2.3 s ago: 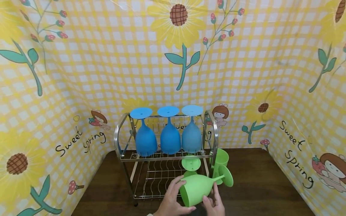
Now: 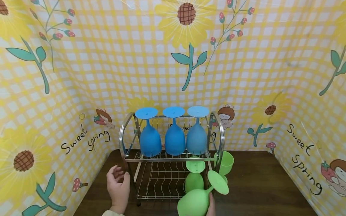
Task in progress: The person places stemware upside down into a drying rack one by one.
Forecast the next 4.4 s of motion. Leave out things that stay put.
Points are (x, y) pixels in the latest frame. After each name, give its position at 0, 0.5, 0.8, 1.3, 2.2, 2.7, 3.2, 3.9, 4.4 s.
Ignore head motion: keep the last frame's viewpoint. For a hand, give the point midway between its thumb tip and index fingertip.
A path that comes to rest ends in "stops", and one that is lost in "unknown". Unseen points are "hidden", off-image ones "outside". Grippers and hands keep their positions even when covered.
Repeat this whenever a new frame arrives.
green plastic goblet: hidden (191, 198) (183, 194) (178, 187) (173, 177) (171, 176) (170, 177) (171, 181) (171, 181)
left hand: (118, 167) (123, 166) (124, 167) stops

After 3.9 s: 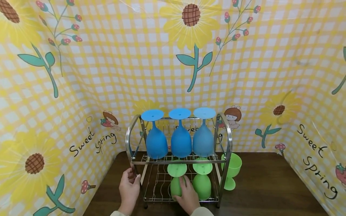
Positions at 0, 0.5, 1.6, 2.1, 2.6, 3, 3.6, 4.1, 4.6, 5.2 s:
green plastic goblet: (232, 169) (232, 169) (232, 169) (232, 169) (232, 169) (232, 169) (232, 169) (233, 169) (233, 168) (241, 179)
left hand: (132, 171) (132, 171) (132, 171) (133, 176) (158, 184) (178, 192) (181, 191) (193, 198) (200, 195) (211, 192)
right hand: (170, 184) (172, 184) (190, 189) (214, 189) (229, 180) (232, 174) (229, 167) (226, 166) (224, 166) (236, 177)

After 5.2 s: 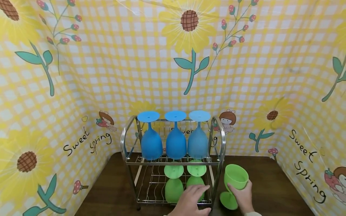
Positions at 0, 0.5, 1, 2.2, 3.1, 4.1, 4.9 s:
green plastic goblet: (235, 182) (232, 197) (227, 205) (214, 210) (212, 201) (204, 198) hidden
left hand: (204, 194) (209, 193) (208, 199) (199, 203) (189, 203) (177, 209) (152, 191)
right hand: (229, 179) (226, 197) (220, 197) (203, 211) (218, 203) (204, 196) unknown

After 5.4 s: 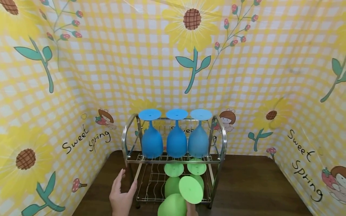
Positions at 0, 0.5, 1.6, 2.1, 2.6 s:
green plastic goblet: hidden (164, 198) (154, 181) (154, 179) hidden
left hand: (125, 173) (124, 164) (127, 167) (127, 167) unknown

